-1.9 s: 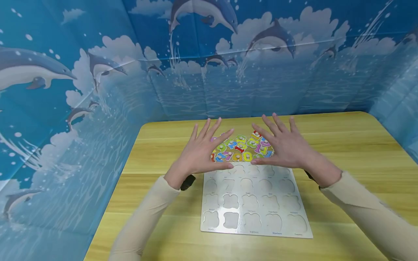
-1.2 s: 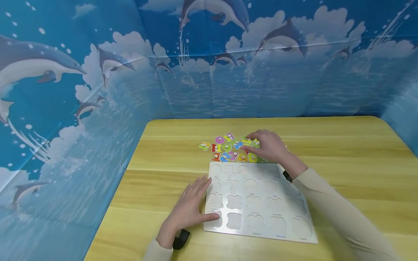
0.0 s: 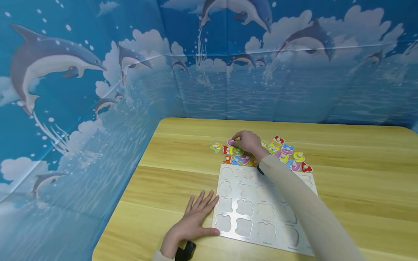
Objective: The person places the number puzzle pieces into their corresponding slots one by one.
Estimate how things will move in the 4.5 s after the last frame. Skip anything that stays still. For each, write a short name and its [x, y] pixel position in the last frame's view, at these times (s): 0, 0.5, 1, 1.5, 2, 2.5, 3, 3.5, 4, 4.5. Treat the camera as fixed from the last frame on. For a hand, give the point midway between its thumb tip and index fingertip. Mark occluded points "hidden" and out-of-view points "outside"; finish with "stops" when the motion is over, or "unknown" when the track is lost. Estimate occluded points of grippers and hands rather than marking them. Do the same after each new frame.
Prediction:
pink number 0 piece: [231, 143] [231, 142] [231, 153] [228, 170] stops
orange number 1 piece: [228, 159] [228, 159] [228, 159] [228, 159] [228, 159] [228, 159] [228, 159] [227, 159] [227, 157] [242, 168]
right hand: [238, 141] [238, 142] [238, 155] [236, 171] [234, 173] [235, 173] [234, 160] [233, 160] [234, 156] [248, 167]

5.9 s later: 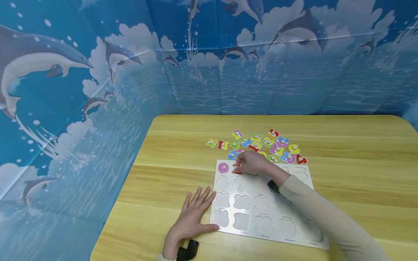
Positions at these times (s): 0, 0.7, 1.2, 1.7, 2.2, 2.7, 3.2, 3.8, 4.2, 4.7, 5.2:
blue number 2 piece: [233, 155] [232, 155] [231, 153] [245, 157] [251, 168] stops
right hand: [243, 170] [238, 156] [238, 154] [253, 157] [259, 169] [259, 170] [259, 171] [259, 171] [260, 171] [261, 170] [272, 149]

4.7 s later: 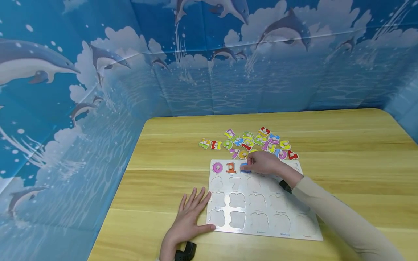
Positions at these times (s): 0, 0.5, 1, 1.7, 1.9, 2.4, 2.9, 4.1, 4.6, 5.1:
green number 3 piece: hidden hidden hidden [266, 155] [266, 155] [266, 155] [266, 155] [266, 154] [265, 153] [261, 168]
right hand: [253, 168] [263, 147] [258, 148] [261, 144] [265, 141] [268, 138] [273, 138] [271, 155] [270, 154] [267, 168]

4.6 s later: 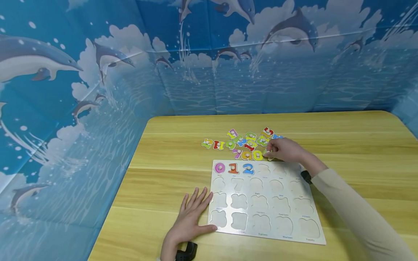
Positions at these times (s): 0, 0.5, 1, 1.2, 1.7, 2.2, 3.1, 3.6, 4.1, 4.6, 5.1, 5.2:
green number 3 piece: [268, 154] [264, 170] stops
red number 4 piece: [297, 159] [297, 159] [297, 159] [297, 159] [297, 159] [297, 158] [298, 157] [283, 168] [279, 172] stops
right hand: [274, 156] [270, 170] [268, 172] [268, 172] [269, 173] [296, 157] [303, 158] [290, 168] [285, 173] [285, 173] [285, 169] [287, 162]

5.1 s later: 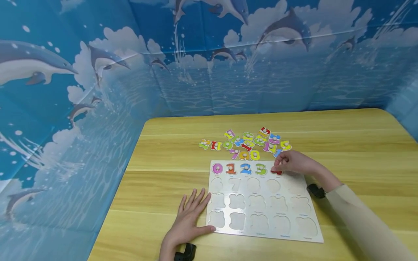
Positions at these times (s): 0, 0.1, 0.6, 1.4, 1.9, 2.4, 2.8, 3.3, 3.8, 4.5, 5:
yellow number 5 piece: [286, 146] [286, 146] [286, 146] [286, 146] [292, 151] [291, 168] stops
right hand: [281, 167] [283, 160] [292, 143] [292, 146] [299, 150] [298, 167] [298, 169] [298, 169] [298, 170] [280, 160] [240, 145]

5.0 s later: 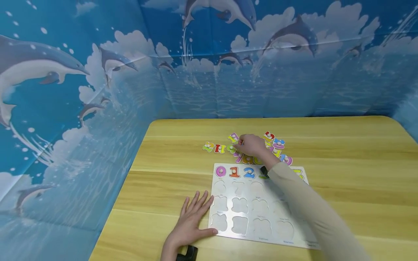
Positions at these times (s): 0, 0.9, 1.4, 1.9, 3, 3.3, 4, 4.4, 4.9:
green number 6 piece: [232, 149] [229, 149] [223, 181] [219, 187] stops
right hand: [244, 148] [238, 151] [232, 180] [227, 187] [227, 185] [231, 171] [250, 153] stops

